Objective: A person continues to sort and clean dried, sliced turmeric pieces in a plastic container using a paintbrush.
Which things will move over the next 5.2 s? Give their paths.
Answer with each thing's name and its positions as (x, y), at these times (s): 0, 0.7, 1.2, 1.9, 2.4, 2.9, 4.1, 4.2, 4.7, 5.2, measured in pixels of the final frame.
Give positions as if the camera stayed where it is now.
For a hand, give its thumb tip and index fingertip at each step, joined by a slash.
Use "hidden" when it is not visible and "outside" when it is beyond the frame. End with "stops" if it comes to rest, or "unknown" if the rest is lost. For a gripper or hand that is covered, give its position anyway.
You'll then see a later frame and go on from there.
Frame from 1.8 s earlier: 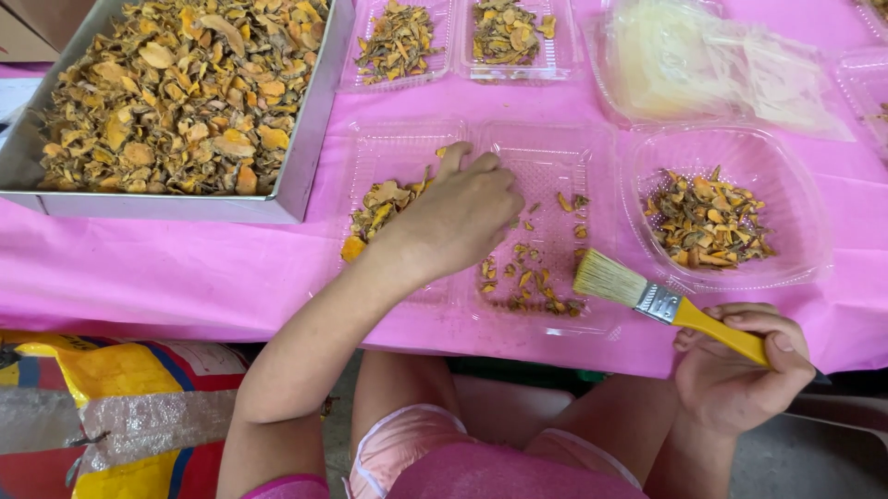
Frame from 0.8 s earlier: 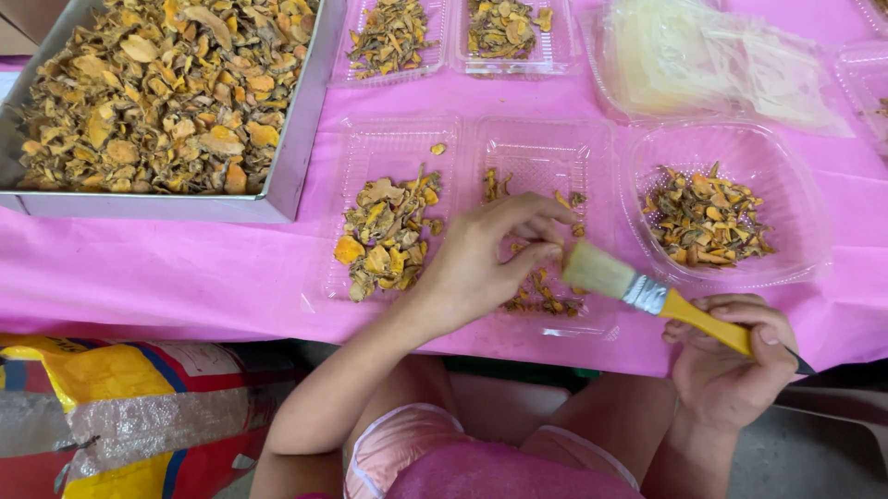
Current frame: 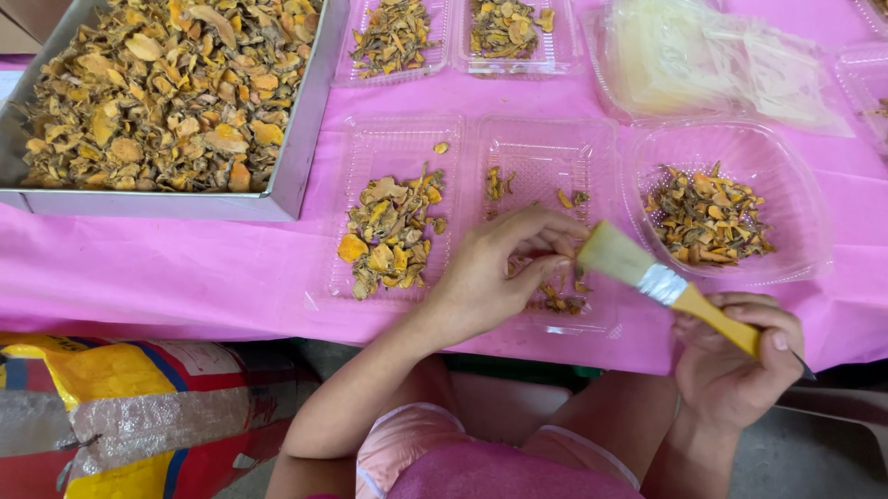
yellow-handled paintbrush: (691, 301) (687, 303) (667, 330) (663, 325) (677, 306) (669, 313) (674, 281) (675, 302) (651, 305) (659, 311)
small dried turmeric piece: (577, 256) (573, 244) (563, 237) (567, 241) (574, 244) (573, 249) (580, 252) (571, 249) hidden hidden
left hand: (556, 262)/(582, 236) (552, 251)/(570, 226) (551, 245)/(566, 228) (551, 246)/(562, 228) (550, 249)/(568, 234) (544, 253)/(568, 236) (561, 261)/(581, 241) (563, 254)/(579, 238) (740, 122)/(763, 132) (537, 286)/(529, 276)
right hand: (773, 336)/(734, 322) (768, 335)/(731, 320) (756, 343)/(709, 340) (751, 339)/(707, 338) (764, 334)/(720, 323) (753, 337)/(713, 325) (757, 315)/(726, 302) (762, 328)/(719, 318) (737, 326)/(696, 316) (747, 333)/(704, 325)

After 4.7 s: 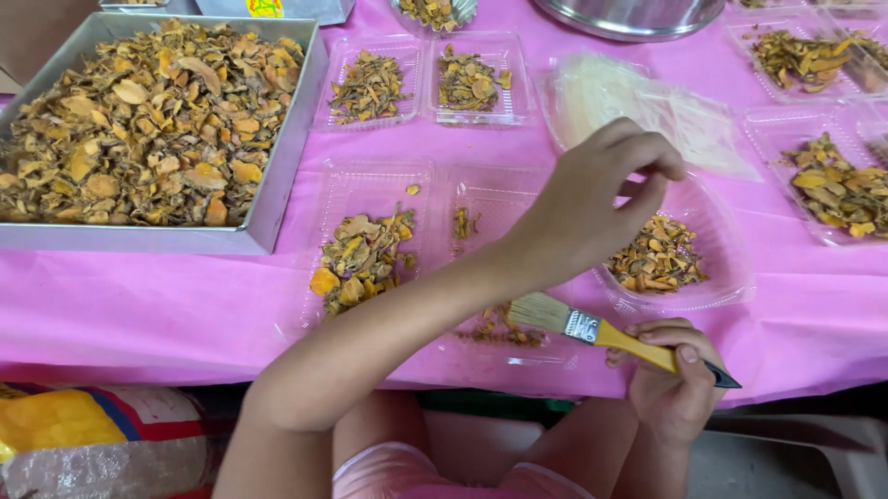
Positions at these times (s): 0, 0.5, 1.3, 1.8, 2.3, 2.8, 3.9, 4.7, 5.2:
yellow-handled paintbrush: (608, 334) (615, 339) (638, 335) (643, 333) (632, 339) stops
small dried turmeric piece: hidden hidden hidden hidden (530, 296) (540, 292) (541, 279) (538, 284) (538, 287)
left hand: (660, 176)/(679, 184) (505, 317)/(497, 308) (492, 308)/(502, 304) (527, 345)/(541, 345) (522, 301)/(523, 297) (534, 294)/(541, 292) (533, 284)/(538, 278) stops
right hand: (682, 351)/(647, 342) (691, 356)/(654, 351) (714, 358)/(677, 349) (719, 359)/(683, 350) (707, 361)/(670, 352) stops

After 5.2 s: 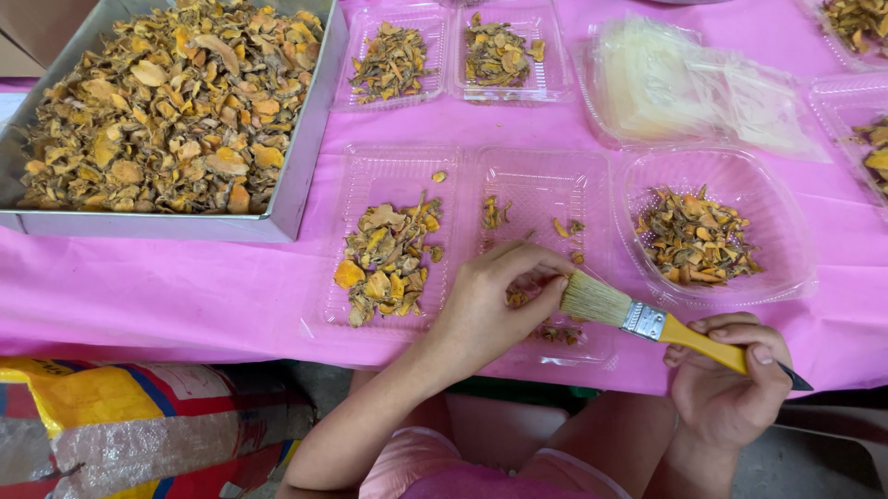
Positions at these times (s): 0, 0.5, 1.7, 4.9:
yellow-handled paintbrush: (673, 330) (673, 330) (690, 322) (560, 312)
left hand: (560, 280)/(571, 274) (560, 283)/(571, 277) (564, 278)/(576, 270) (525, 344)/(499, 262)

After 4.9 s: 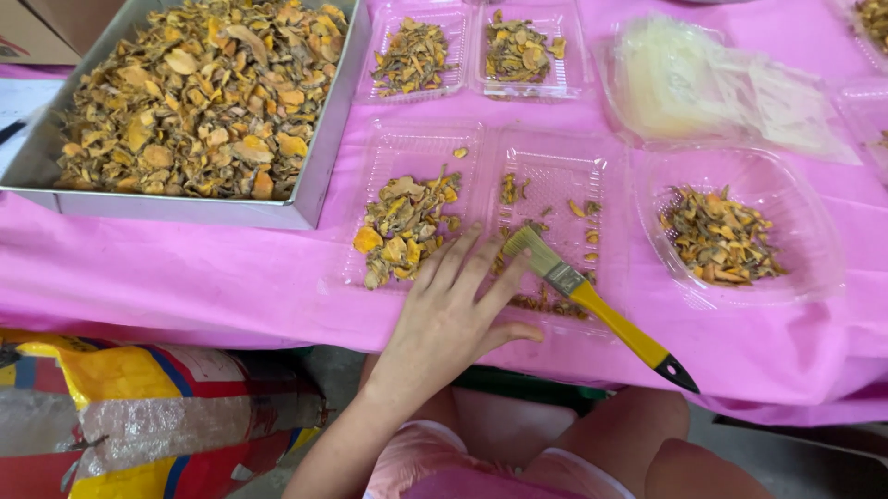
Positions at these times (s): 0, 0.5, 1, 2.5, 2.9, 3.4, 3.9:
yellow-handled paintbrush: (586, 294) (586, 294) (586, 294) (689, 281) (680, 276) (671, 286) (686, 276)
left hand: (545, 338)/(523, 255) (534, 313)/(521, 261) (516, 302)/(511, 270) (499, 199)/(513, 219) (555, 232)/(568, 216) (557, 243)/(560, 242) (542, 241)/(556, 221)

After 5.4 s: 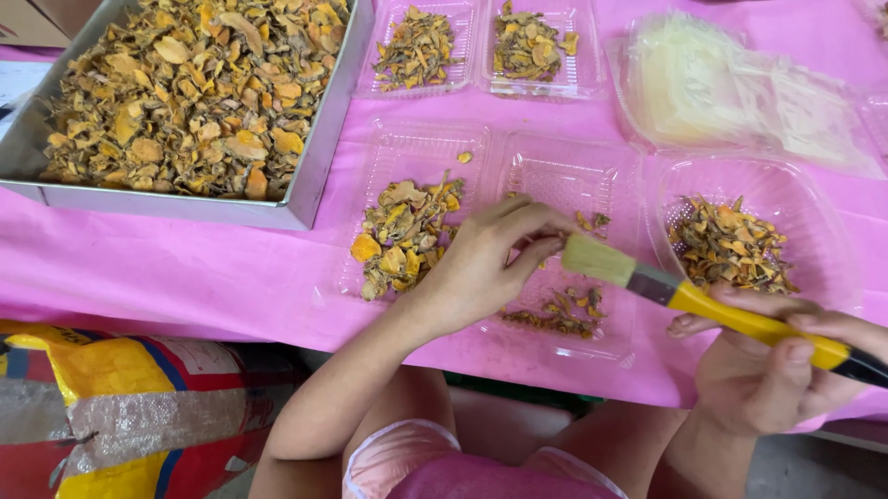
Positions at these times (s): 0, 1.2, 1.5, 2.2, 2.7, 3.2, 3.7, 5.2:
yellow-handled paintbrush: (688, 299) (662, 327) (656, 321) (656, 322) (781, 296) (739, 290) (712, 286) (839, 322)
small dried turmeric piece: (566, 238) (572, 247) (574, 247) (566, 248) (619, 243) (604, 232) (589, 223) hidden
left hand: (556, 240)/(576, 234) (562, 244)/(575, 246) (561, 247)/(576, 248) (552, 248)/(571, 216) (606, 246)/(617, 236) (594, 241)/(603, 227) (583, 240)/(589, 224) (697, 192)/(718, 176)
right hand: (795, 345)/(804, 328) (766, 354)/(778, 340) (757, 353)/(773, 338) (751, 346)/(766, 334) outside/(834, 318) (839, 322)/(809, 305) (808, 316)/(819, 308) outside

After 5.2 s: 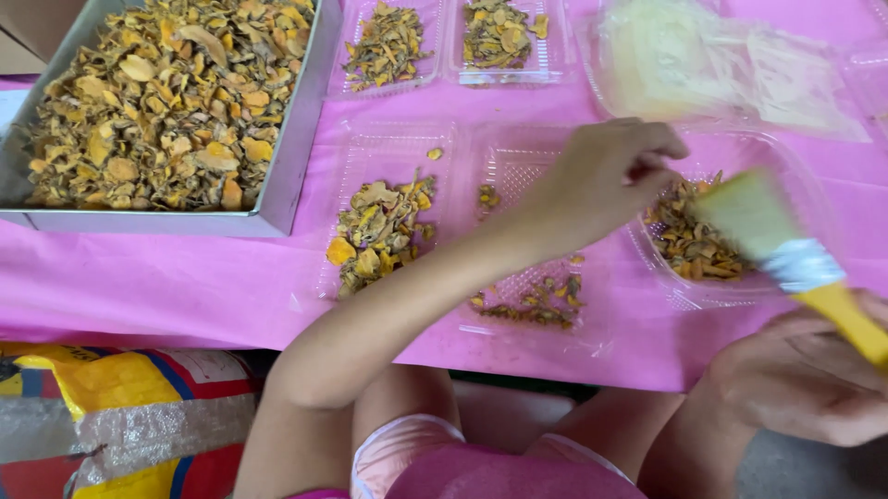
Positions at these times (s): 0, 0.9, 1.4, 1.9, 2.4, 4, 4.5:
yellow-handled paintbrush: (827, 298) (653, 270) (655, 296) (647, 280) (584, 274) (584, 274) (624, 258)
left hand: (667, 174)/(688, 155) (507, 254)/(518, 239) (488, 251)/(521, 252) (505, 242)/(512, 239) (508, 242)/(507, 240) (501, 253)/(506, 231) (494, 229)/(499, 215)
right hand: outside/(881, 359) (737, 354)/(735, 310) (776, 362)/(755, 330) (758, 322)/(743, 296) (612, 367)/(605, 317) unknown

